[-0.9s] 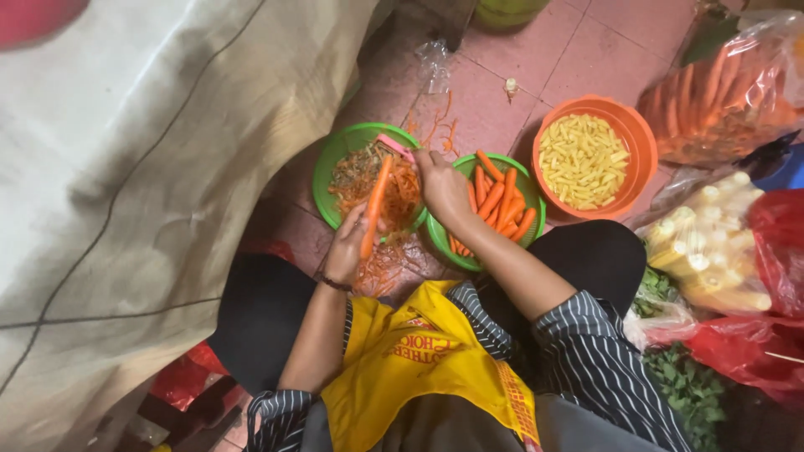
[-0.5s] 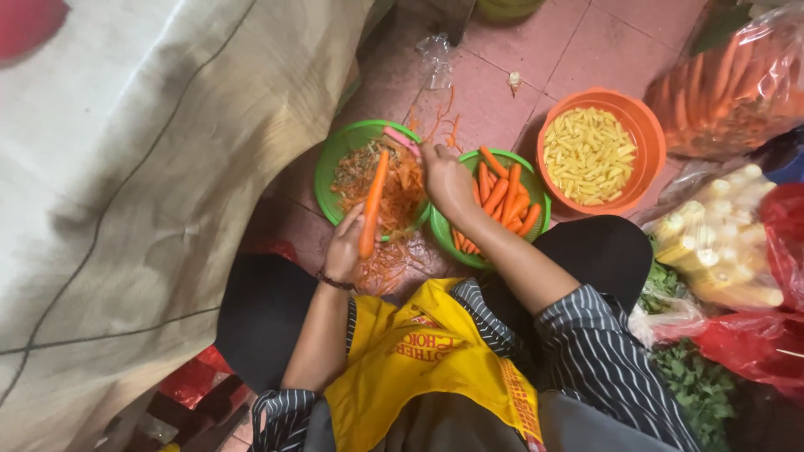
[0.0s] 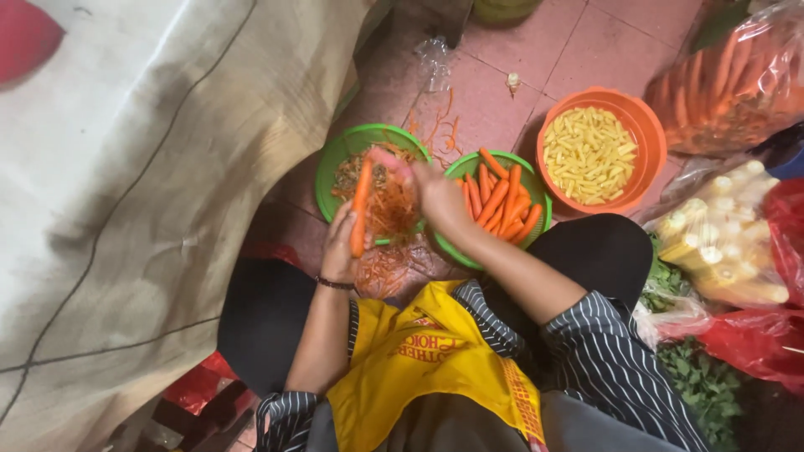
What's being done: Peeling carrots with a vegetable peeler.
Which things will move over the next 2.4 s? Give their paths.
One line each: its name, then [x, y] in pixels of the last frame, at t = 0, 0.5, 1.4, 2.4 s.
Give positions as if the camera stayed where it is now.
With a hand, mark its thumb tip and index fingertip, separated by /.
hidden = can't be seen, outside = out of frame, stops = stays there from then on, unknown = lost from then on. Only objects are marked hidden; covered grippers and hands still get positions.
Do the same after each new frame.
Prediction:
pink vegetable peeler: [391, 161] [362, 210] [366, 204] [381, 154]
right hand: [420, 176]/[421, 171] [388, 211]/[389, 204] [388, 208]/[390, 195] [397, 171]/[401, 163]

